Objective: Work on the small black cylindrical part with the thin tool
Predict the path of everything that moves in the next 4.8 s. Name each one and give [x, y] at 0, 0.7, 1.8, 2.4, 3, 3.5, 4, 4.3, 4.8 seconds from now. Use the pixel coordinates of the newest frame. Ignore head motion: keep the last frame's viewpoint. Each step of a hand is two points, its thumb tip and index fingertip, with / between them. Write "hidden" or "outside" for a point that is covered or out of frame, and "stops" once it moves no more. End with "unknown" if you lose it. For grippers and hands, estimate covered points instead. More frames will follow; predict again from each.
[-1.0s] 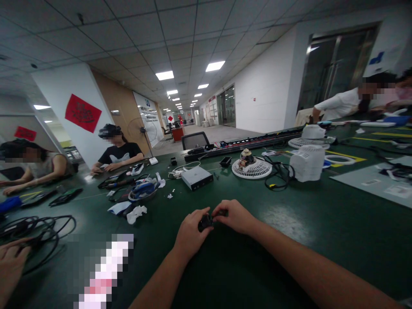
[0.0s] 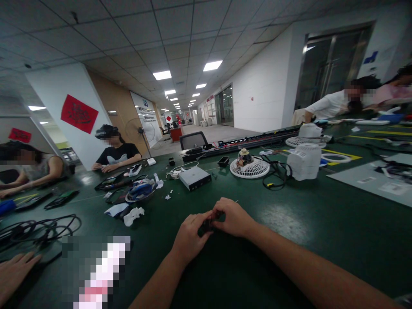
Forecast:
small black cylindrical part: [204, 227] [196, 219] [197, 219] [197, 220] [199, 222] [199, 222] [200, 223] stops
thin red-handled screwdriver: hidden [224, 195] [214, 207] [216, 204] [216, 204] [215, 207] stops
left hand: [209, 233]/[213, 213] [201, 221]/[199, 204] [202, 221]/[201, 205] [202, 221]/[202, 205] [202, 223]/[204, 206] [202, 224]/[205, 208] [203, 225]/[207, 210] [203, 225]/[207, 211] [206, 225]/[210, 213]
right hand: [214, 223]/[215, 221] [221, 192]/[218, 189] [218, 197]/[216, 201] [222, 196]/[220, 198] [223, 196]/[220, 200] [220, 199]/[218, 203] [219, 199]/[217, 203] [220, 197]/[218, 201] [217, 200]/[215, 204]

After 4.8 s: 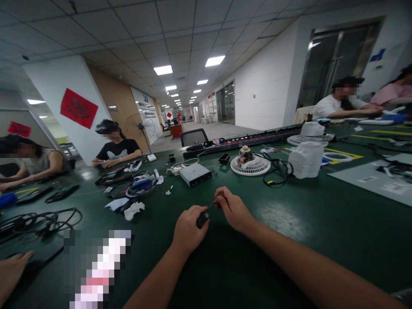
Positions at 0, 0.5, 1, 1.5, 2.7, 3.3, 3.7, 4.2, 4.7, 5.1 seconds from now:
small black cylindrical part: [202, 220] [202, 218] [199, 217] [199, 217] [204, 224] [204, 224] [202, 216] [196, 211] stops
thin red-handled screwdriver: [214, 203] [213, 203] [228, 198] [241, 197] [233, 200] [235, 200] [233, 196] [231, 190] [217, 199] [214, 203]
small round metal cap: [206, 215] [206, 214] [222, 204] hidden [209, 221] [209, 221] [207, 215] [199, 208] stops
left hand: [206, 220]/[210, 209] [204, 219]/[209, 208] [202, 219]/[204, 206] [203, 219]/[204, 206] [209, 226]/[214, 213] [206, 224]/[214, 211] [204, 219]/[208, 207] [199, 213]/[197, 199] [200, 214]/[199, 200] [200, 215]/[201, 202]
right hand: [217, 196]/[216, 199] [216, 197]/[215, 201] [224, 192]/[215, 191] [219, 205]/[217, 204] [211, 220]/[219, 216] [209, 219]/[215, 215] [207, 213]/[215, 220] [225, 186]/[220, 190] [223, 186]/[220, 195] [218, 194]/[216, 201]

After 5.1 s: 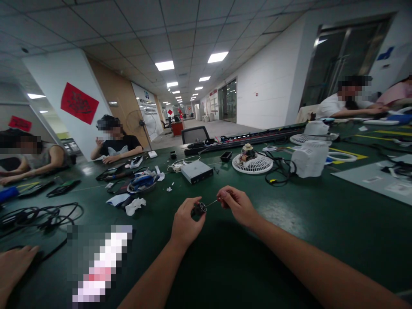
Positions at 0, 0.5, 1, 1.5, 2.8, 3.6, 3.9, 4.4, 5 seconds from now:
thin red-handled screwdriver: [216, 200] [217, 200] [218, 202] [217, 202] [236, 190] [229, 197] [227, 199] [229, 197] [227, 195]
small round metal cap: [202, 208] [204, 209] [205, 210] [204, 210] [218, 212] [211, 205] [208, 209] [208, 211] [208, 212]
left hand: [202, 212]/[202, 199] [202, 213]/[204, 200] [203, 214]/[204, 201] [202, 215]/[204, 200] [201, 216]/[203, 201] [203, 215]/[205, 201] [205, 216]/[207, 202] [207, 217]/[209, 203] [207, 217]/[210, 204]
right hand: [220, 191]/[218, 198] [220, 192]/[218, 199] [220, 192]/[218, 200] [220, 192]/[218, 200] [227, 186]/[226, 190] [215, 207]/[209, 206] [212, 211]/[205, 209] [213, 211]/[208, 212] [209, 212]/[209, 212]

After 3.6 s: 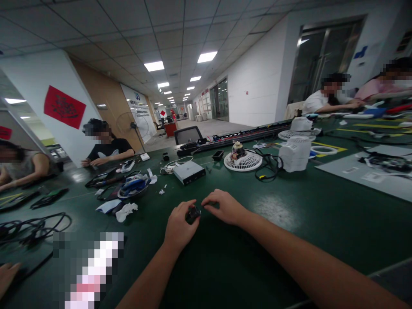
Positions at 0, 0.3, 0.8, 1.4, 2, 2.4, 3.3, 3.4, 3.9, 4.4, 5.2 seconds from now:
small black cylindrical part: [192, 215] [193, 216] [194, 215] [194, 217] [196, 220] [196, 218] [199, 222] [200, 222] [198, 221] [192, 213] [194, 216]
thin red-handled screwdriver: [220, 196] [218, 198] [220, 196] [218, 194] [223, 193] [222, 195] hidden hidden hidden [217, 194] [211, 202]
small round metal cap: [203, 205] [200, 209] [200, 211] [200, 212] [201, 215] [201, 214] [205, 219] [206, 218] [203, 216] [197, 209] [200, 211]
left hand: [195, 216]/[197, 202] [198, 216]/[199, 202] [199, 218]/[200, 204] [199, 217]/[201, 204] [201, 221]/[204, 207] [201, 221]/[204, 207] [202, 223]/[210, 214] [202, 224]/[210, 214] [203, 222]/[207, 210] [196, 214]/[195, 201] [198, 218]/[198, 203]
right hand: [207, 207]/[201, 207] [204, 211]/[197, 210] [205, 211]/[200, 212] [201, 212]/[201, 213] [205, 213]/[208, 210] [204, 217]/[207, 213] [207, 219]/[209, 215] [208, 218]/[208, 216] [206, 214]/[209, 212] [217, 182]/[214, 190] [212, 188]/[215, 196]

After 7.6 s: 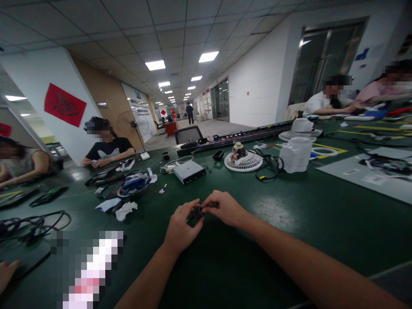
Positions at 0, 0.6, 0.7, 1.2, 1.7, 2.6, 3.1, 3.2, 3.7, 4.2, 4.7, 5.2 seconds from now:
small black cylindrical part: [194, 215] [196, 217] [197, 217] [195, 210] [190, 209] [191, 211] [191, 211] [190, 211] [187, 210] [193, 214] [195, 214] [195, 216]
thin red-handled screwdriver: hidden hidden hidden [220, 192] [208, 196] [209, 198] [222, 189] [224, 190] [222, 206] [221, 201] [220, 196] [220, 195]
small round metal cap: [200, 209] [203, 213] [203, 213] [199, 209] [195, 206] [196, 209] [202, 220] [202, 220] [201, 213] [201, 207] [200, 211] [201, 213]
left hand: [199, 218]/[200, 201] [202, 221]/[203, 204] [202, 221]/[203, 204] [196, 215]/[197, 201] [194, 212]/[192, 197] [195, 214]/[194, 198] [195, 214]/[194, 199] [194, 214]/[194, 198] [186, 215]/[189, 198] [188, 218]/[199, 207] [197, 217]/[202, 203] [198, 218]/[204, 206]
right hand: [204, 210]/[200, 209] [203, 211]/[207, 207] [203, 213]/[206, 210] [213, 192]/[209, 191] [212, 186]/[209, 191] [211, 192]/[210, 196] [218, 186]/[211, 188] [217, 185]/[213, 191] [202, 223]/[200, 223] [204, 209]/[201, 205] [204, 211]/[200, 211] [204, 213]/[203, 212]

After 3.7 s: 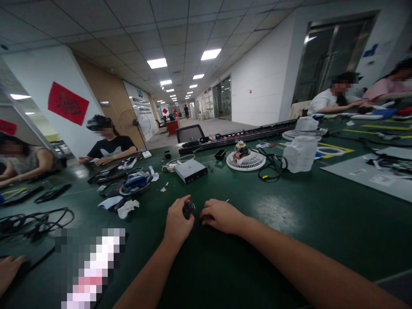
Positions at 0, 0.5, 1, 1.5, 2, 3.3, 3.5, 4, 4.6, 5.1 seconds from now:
small black cylindrical part: [188, 209] [194, 212] [196, 213] [197, 214] [197, 208] [192, 209] [193, 210] [193, 209] [191, 210] [194, 212]
thin red-handled screwdriver: [223, 204] [223, 199] [222, 194] [222, 193] hidden [207, 198] [207, 198] [207, 201] hidden hidden
left hand: [188, 213]/[191, 196] [189, 216]/[200, 206] [198, 215]/[203, 202] [200, 216]/[205, 204] [195, 213]/[201, 201] [194, 213]/[197, 200] [195, 214]/[199, 201] [194, 214]/[198, 201] [192, 214]/[196, 202] [195, 216]/[199, 201]
right hand: [204, 221]/[201, 221] [206, 207]/[202, 204] [205, 209]/[201, 210] [205, 212]/[205, 210] [207, 203]/[208, 199] [212, 189]/[210, 195] [210, 191]/[209, 196] [210, 192]/[208, 198] [226, 202]/[235, 201] [210, 209]/[206, 204]

